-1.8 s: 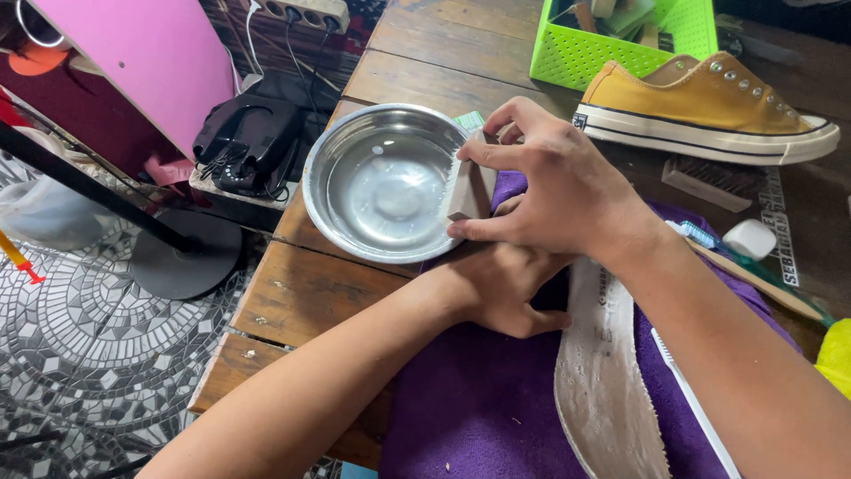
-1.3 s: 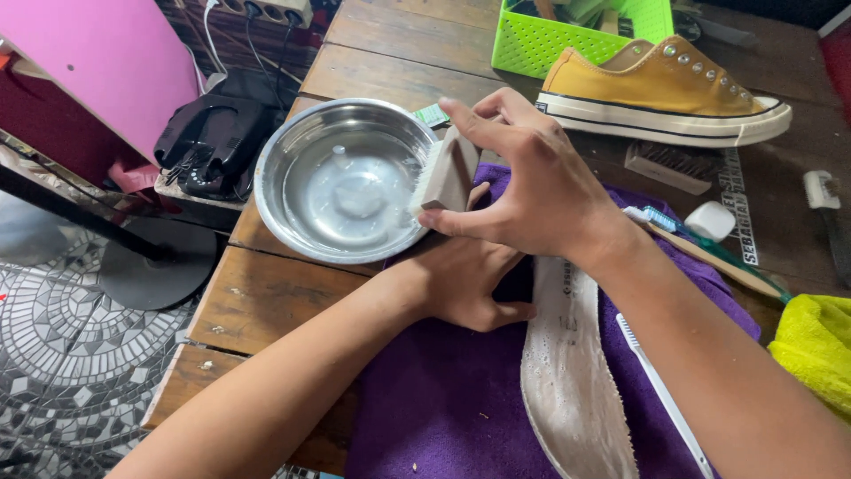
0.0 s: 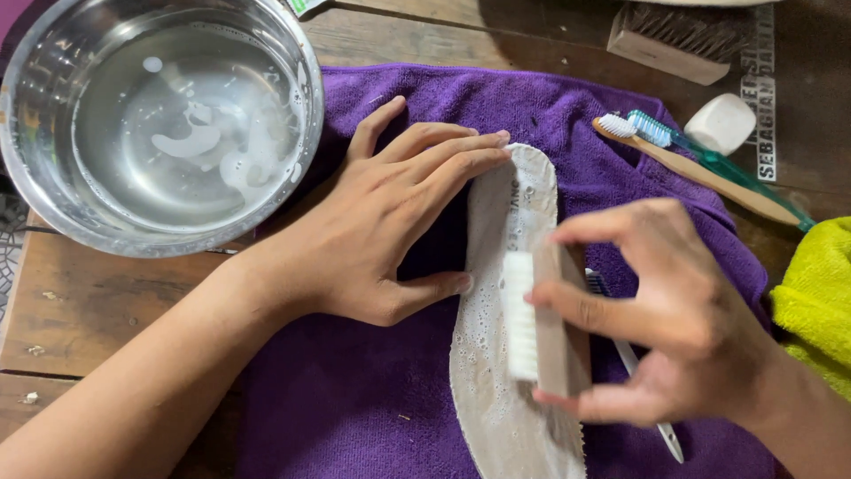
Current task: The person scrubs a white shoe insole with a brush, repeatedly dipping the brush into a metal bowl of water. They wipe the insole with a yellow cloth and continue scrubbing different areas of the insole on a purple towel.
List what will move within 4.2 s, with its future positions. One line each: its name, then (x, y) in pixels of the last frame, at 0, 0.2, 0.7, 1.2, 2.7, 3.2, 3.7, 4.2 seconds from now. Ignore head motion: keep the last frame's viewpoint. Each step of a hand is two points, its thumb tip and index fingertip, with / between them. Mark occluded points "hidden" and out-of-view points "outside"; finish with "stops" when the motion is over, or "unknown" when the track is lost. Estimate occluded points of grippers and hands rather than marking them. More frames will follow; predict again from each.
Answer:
wooden brush with white bristles: (545, 319) (539, 332) (537, 381) (534, 291) (522, 340) (531, 338) (544, 264) (528, 346)
left hand: (466, 290)/(508, 162) (466, 289)/(508, 162) (464, 291)/(506, 162) (467, 294)/(510, 128) (469, 293)/(519, 147) (462, 294)/(520, 146) (467, 296)/(522, 148) (470, 290)/(518, 141)
right hand: (532, 399)/(530, 293) (525, 415)/(531, 305) (532, 460)/(524, 356) (519, 361)/(524, 267) (492, 419)/(489, 312) (513, 427)/(499, 324) (521, 339)/(529, 231) (516, 430)/(495, 335)

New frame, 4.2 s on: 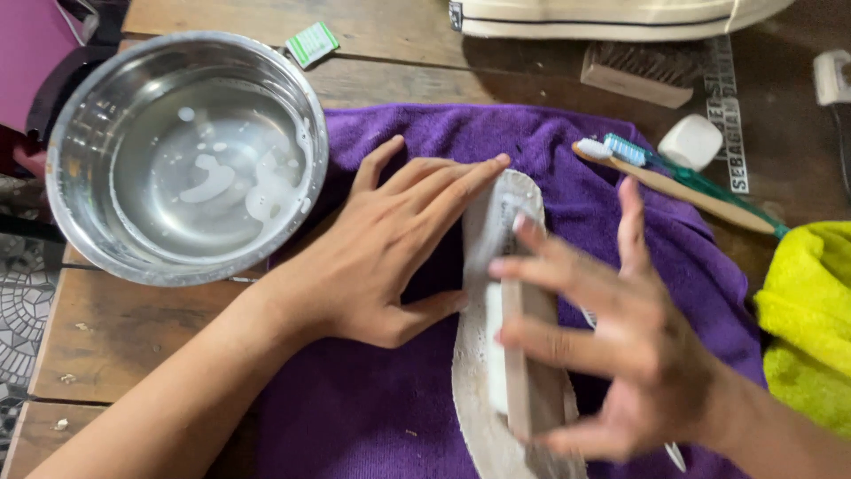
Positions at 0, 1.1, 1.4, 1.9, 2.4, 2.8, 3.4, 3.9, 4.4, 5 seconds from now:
wooden brush with white bristles: (524, 353) (520, 358) (525, 377) (534, 252) (527, 335) (527, 326) (536, 246) (521, 391) (526, 379) (555, 341)
left hand: (467, 304)/(503, 167) (469, 303)/(509, 177) (464, 308)/(508, 174) (468, 309)/(506, 180) (464, 309)/(506, 176) (461, 308)/(508, 174) (465, 307)/(507, 179) (461, 308)/(508, 173) (467, 309)/(506, 177) (460, 313)/(527, 195)
right hand: (517, 434)/(492, 343) (503, 436)/(490, 344) (519, 447)/(496, 366) (509, 319)/(521, 231) (513, 423)/(496, 311) (503, 405)/(510, 303) (508, 315)/(529, 224) outside/(488, 374) (532, 464)/(503, 361) (568, 421)/(533, 333)

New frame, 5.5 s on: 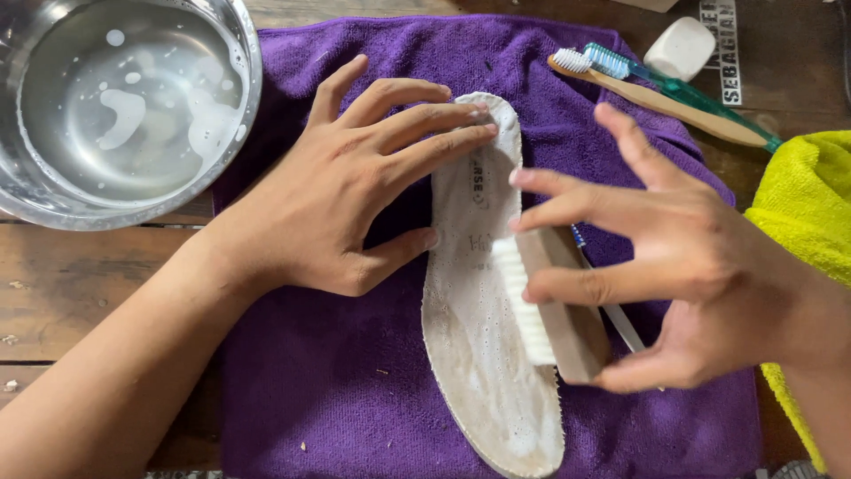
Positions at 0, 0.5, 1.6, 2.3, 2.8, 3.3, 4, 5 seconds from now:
wooden brush with white bristles: (551, 303) (536, 171) (529, 142) (522, 147) (516, 175) (511, 148) (505, 196) (472, 194)
left hand: (426, 252)/(496, 130) (435, 251)/(486, 106) (438, 248)/(465, 101) (434, 250)/(467, 105) (438, 249)/(465, 105) (435, 249)/(463, 103) (433, 248)/(418, 12) (435, 251)/(412, 14)
right hand: (574, 373)/(533, 306) (510, 267)/(525, 146) (513, 224)/(535, 120) (505, 234)/(514, 118) (500, 262)/(514, 158) (489, 224)/(518, 119) (469, 281)/(486, 171) (452, 278)/(469, 189)

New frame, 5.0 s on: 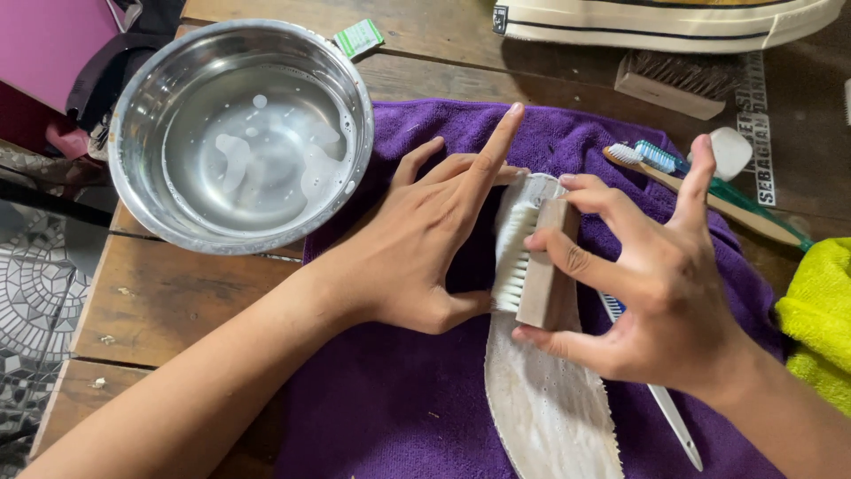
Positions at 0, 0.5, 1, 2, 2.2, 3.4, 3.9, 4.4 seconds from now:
wooden brush with white bristles: (535, 261) (542, 237) (561, 225) (524, 376) (518, 421) (524, 364) (511, 442) (547, 478)
left hand: (494, 307)/(512, 117) (503, 307)/(507, 115) (498, 311)/(506, 117) (486, 306)/(510, 125) (476, 302)/(511, 128) (517, 296)/(542, 146) (497, 297)/(542, 141) (493, 300)/(542, 146)
right hand: (508, 334)/(533, 256) (513, 312)/(536, 221) (534, 286)/(562, 217) (505, 452)/(508, 362) outside/(500, 405) (497, 433)/(507, 345) (516, 422)/(502, 435) outside

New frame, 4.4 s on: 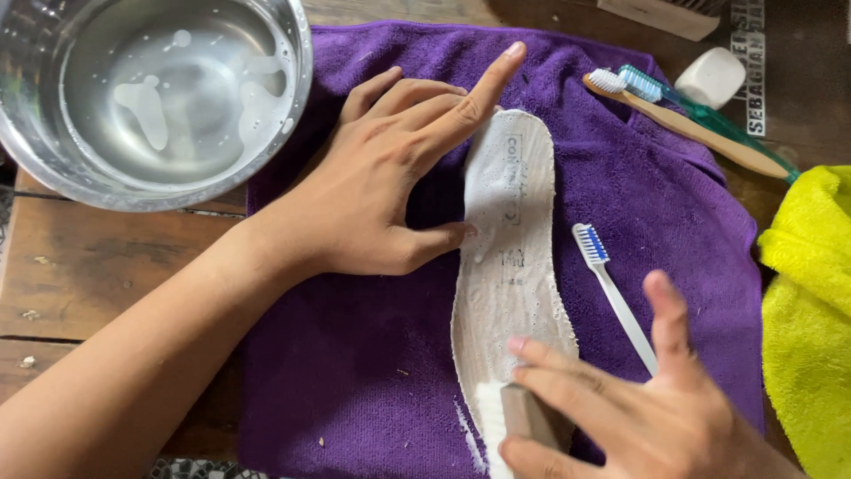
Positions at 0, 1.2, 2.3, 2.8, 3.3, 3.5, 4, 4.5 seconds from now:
wooden brush with white bristles: (519, 428) (613, 432) (577, 344) (588, 412) (645, 343) (599, 162) (602, 150) (600, 118)
left hand: (463, 249)/(509, 63) (471, 248)/(508, 62) (474, 250)/(529, 79) (476, 250)/(526, 80) (465, 252)/(516, 73) (470, 250)/(515, 62) (477, 249)/(516, 57) (481, 244)/(519, 54)
right hand: (518, 448)/(503, 455) (609, 424)/(621, 451) (569, 419)/(572, 331) (615, 403)/(586, 399) (642, 453)/(636, 310) (567, 252)/(600, 135) (585, 222)/(608, 121) (729, 105)/(747, 118)

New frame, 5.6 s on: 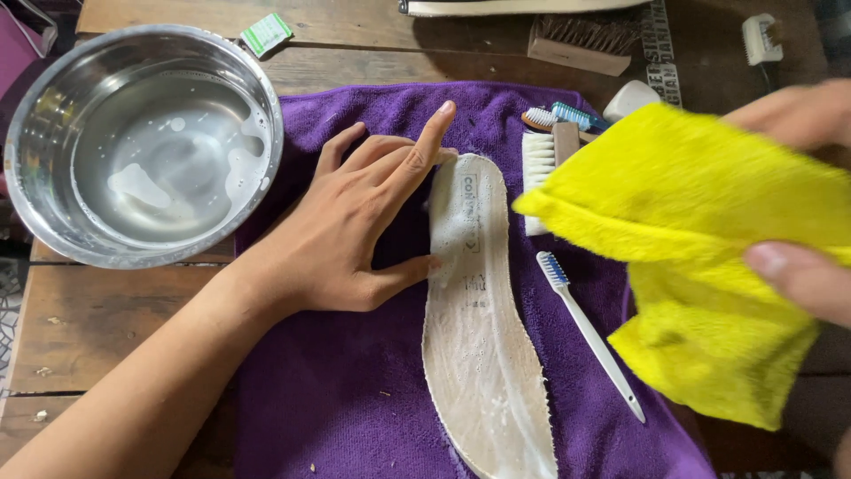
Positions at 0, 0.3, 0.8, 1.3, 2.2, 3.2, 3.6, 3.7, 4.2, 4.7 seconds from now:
wooden brush with white bristles: (549, 154) (549, 154) (549, 154) (549, 154) (549, 154) (519, 200) (521, 270) (528, 265) (682, 229) (454, 275)
yellow cloth: (662, 269) (653, 267) (627, 310) (620, 286) (615, 238) stops
left hand: (443, 269)/(448, 114) (444, 270)/(447, 115) (441, 277)/(451, 119) (440, 277)/(449, 117) (440, 275)/(449, 115) (444, 286)/(446, 120) (444, 300)/(450, 122) (443, 302)/(449, 124) (447, 298)/(445, 122) (433, 289)/(443, 123)

